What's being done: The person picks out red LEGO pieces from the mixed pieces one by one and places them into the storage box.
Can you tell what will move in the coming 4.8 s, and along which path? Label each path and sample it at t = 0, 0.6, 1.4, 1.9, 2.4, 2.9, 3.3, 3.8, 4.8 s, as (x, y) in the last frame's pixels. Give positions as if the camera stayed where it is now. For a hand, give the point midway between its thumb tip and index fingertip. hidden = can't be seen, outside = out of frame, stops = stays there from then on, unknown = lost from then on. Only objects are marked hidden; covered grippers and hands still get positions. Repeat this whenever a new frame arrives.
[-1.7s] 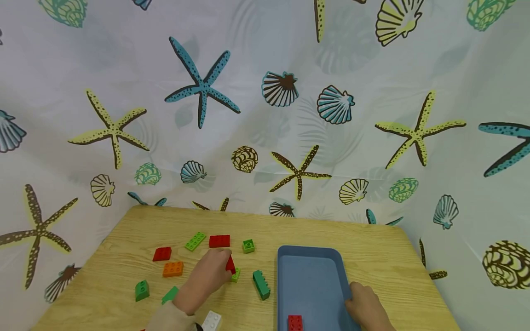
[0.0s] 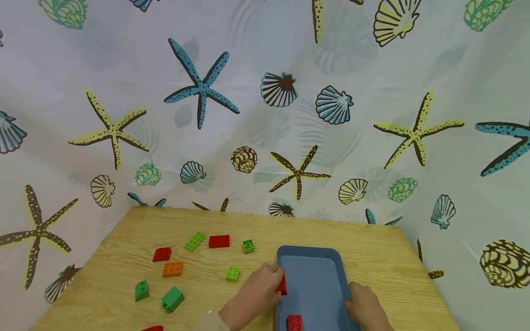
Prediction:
tall red LEGO brick: (282, 287) (288, 295) (292, 302) stops
left hand: (283, 279) (289, 286) (293, 294) (293, 297) (295, 295) (297, 293) (297, 294) (291, 294) (253, 280)

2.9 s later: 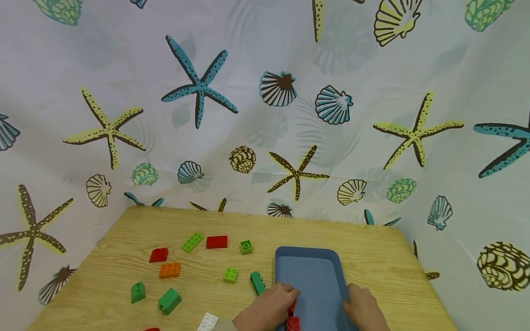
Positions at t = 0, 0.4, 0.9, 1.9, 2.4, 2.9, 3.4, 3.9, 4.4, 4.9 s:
left hand: (295, 294) (295, 295) (289, 296) (251, 282) (236, 279) (221, 278) (207, 283) (192, 282) (184, 291) (175, 303)

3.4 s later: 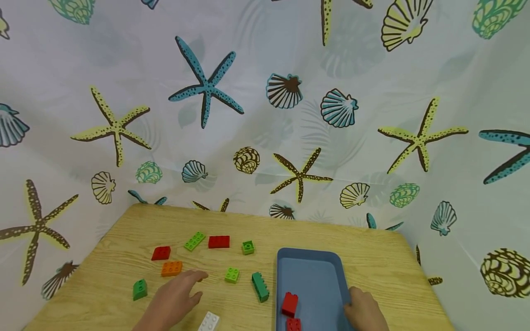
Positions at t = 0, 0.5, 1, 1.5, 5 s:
curved red LEGO brick: (154, 328) (154, 328) (154, 328) hidden (171, 311)
left hand: (209, 282) (195, 281) (186, 290) (177, 302) (183, 307)

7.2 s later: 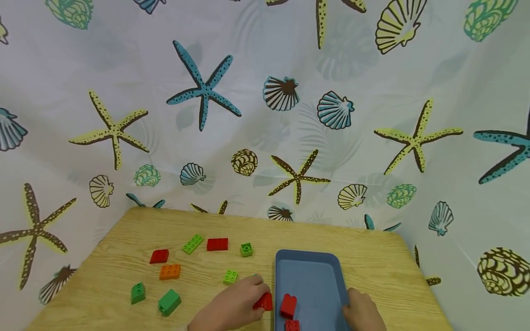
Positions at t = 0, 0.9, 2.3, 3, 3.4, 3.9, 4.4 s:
curved red LEGO brick: (263, 302) (294, 319) (321, 324) stops
left hand: (266, 298) (295, 310) (321, 321) (321, 320) (323, 323) (322, 329) (322, 328)

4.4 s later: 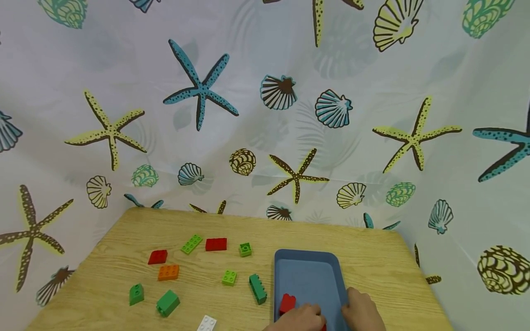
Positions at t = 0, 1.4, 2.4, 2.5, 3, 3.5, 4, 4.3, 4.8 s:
left hand: (321, 328) (323, 314) (295, 278) (291, 274) (273, 266) (250, 255) (236, 251) (230, 251) (212, 246)

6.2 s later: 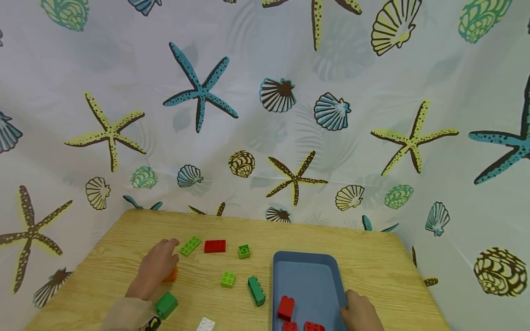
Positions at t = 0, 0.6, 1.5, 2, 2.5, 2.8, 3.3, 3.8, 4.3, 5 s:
left hand: (184, 246) (178, 247) (174, 248) stops

